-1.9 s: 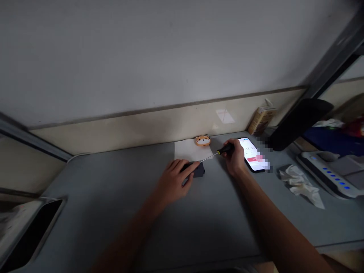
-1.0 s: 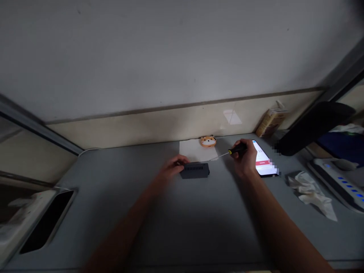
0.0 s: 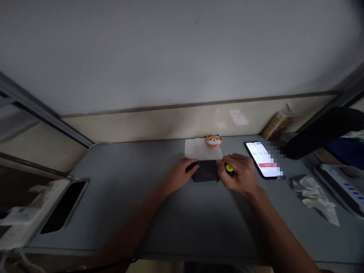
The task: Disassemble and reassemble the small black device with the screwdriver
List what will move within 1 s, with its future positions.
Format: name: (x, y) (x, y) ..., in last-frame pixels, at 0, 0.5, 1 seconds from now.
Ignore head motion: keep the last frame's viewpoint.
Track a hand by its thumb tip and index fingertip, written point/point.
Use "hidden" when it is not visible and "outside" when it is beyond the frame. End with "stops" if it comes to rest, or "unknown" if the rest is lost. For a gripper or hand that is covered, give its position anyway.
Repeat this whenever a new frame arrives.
black and yellow screwdriver: (227, 168) (216, 182) (222, 171)
left hand: (198, 165)/(201, 163) (196, 165)/(202, 163) (203, 176)/(206, 174)
right hand: (218, 163)/(226, 176) (207, 174)/(209, 186) (227, 155)/(221, 168)

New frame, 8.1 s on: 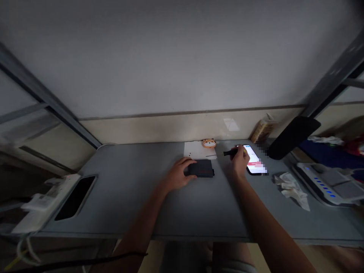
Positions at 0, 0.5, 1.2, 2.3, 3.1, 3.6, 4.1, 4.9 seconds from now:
black and yellow screwdriver: (227, 153) (222, 157) (220, 160) (216, 166) (221, 163) (222, 161) stops
small black device body: (200, 169) (199, 171) (193, 174) (193, 175) (197, 176) (193, 176) stops
flat black device cover: (201, 168) (199, 169) (194, 173) (194, 173) (197, 174) (193, 175) stops
left hand: (194, 176)/(197, 163) (194, 169)/(195, 161) (191, 164)/(193, 162) (192, 167)/(195, 167) (202, 183)/(206, 180) (196, 161)/(197, 163) (185, 153)/(188, 152) (184, 159)/(186, 160)
right hand: (239, 142)/(232, 150) (230, 144)/(226, 153) (227, 147)/(223, 155) (219, 153)/(218, 160) (225, 149)/(223, 157) unknown

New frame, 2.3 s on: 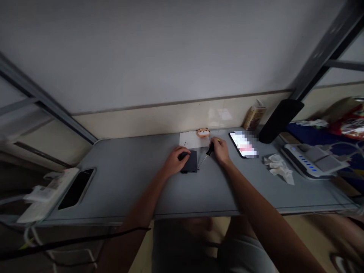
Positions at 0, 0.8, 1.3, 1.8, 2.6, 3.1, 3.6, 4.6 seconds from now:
black and yellow screwdriver: (209, 152) (214, 149) (215, 147) (217, 144) (215, 145) (215, 145) (215, 145) (222, 143)
small black device body: (189, 162) (192, 162) (188, 164) (188, 162) (188, 162) (188, 162) (192, 166) (202, 159)
flat black device cover: (189, 161) (192, 161) (189, 162) (188, 161) (188, 161) (188, 161) (192, 165) (204, 157)
left hand: (187, 155)/(190, 155) (197, 168)/(200, 165) (190, 149)/(192, 151) (181, 142)/(183, 142) (180, 149)/(181, 150) (179, 143)/(182, 143) (195, 162)/(195, 152) (198, 168)/(200, 151)

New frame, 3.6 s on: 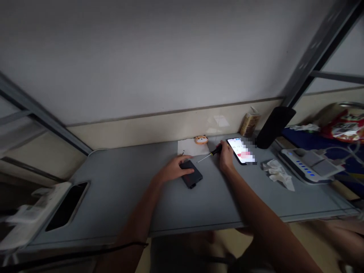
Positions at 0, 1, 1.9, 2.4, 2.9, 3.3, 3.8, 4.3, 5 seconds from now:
black and yellow screwdriver: (214, 152) (221, 150) (213, 158) (212, 155) (216, 153) (213, 153) (223, 147) (220, 149) (193, 148)
small black device body: (191, 174) (202, 167) (197, 164) (194, 166) stops
flat black device cover: (192, 173) (203, 165) (200, 162) (205, 162) (211, 162) (211, 162) (216, 159) stops
left hand: (194, 170)/(194, 160) (198, 176)/(199, 159) (198, 175)/(199, 156) (191, 173)/(197, 159) (189, 171)/(195, 160) (197, 166)/(198, 162) (192, 149)/(193, 151) (193, 147)/(195, 148) (185, 160)/(188, 162)
right hand: (221, 138)/(218, 147) (217, 143)/(221, 152) (206, 152)/(208, 160) (212, 146)/(215, 154) (221, 141)/(222, 151) (218, 142)/(217, 151) (234, 139)/(226, 145) (230, 138)/(225, 144) (190, 140)/(192, 146)

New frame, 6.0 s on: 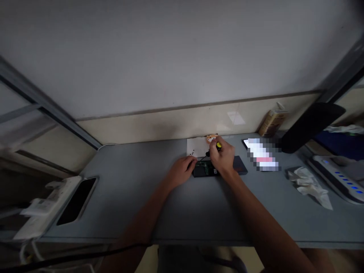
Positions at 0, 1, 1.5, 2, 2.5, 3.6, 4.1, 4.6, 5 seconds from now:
right hand: (212, 141)/(214, 149) (210, 141)/(213, 150) (211, 141)/(213, 150) (210, 141)/(210, 150) (209, 142)/(211, 151) (201, 141)/(204, 141) (217, 133)/(210, 136) (213, 134)/(208, 140) (216, 132)/(216, 141)

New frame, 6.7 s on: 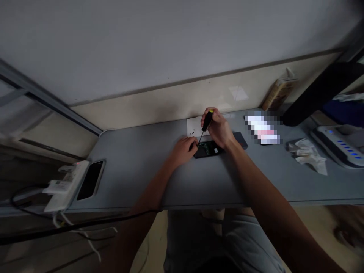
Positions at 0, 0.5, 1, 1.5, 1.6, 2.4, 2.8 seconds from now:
right hand: (212, 105)/(209, 115) (217, 103)/(215, 117) (222, 101)/(214, 116) (214, 106)/(212, 114) (213, 106)/(210, 115) (213, 107)/(208, 119) (211, 108)/(205, 119)

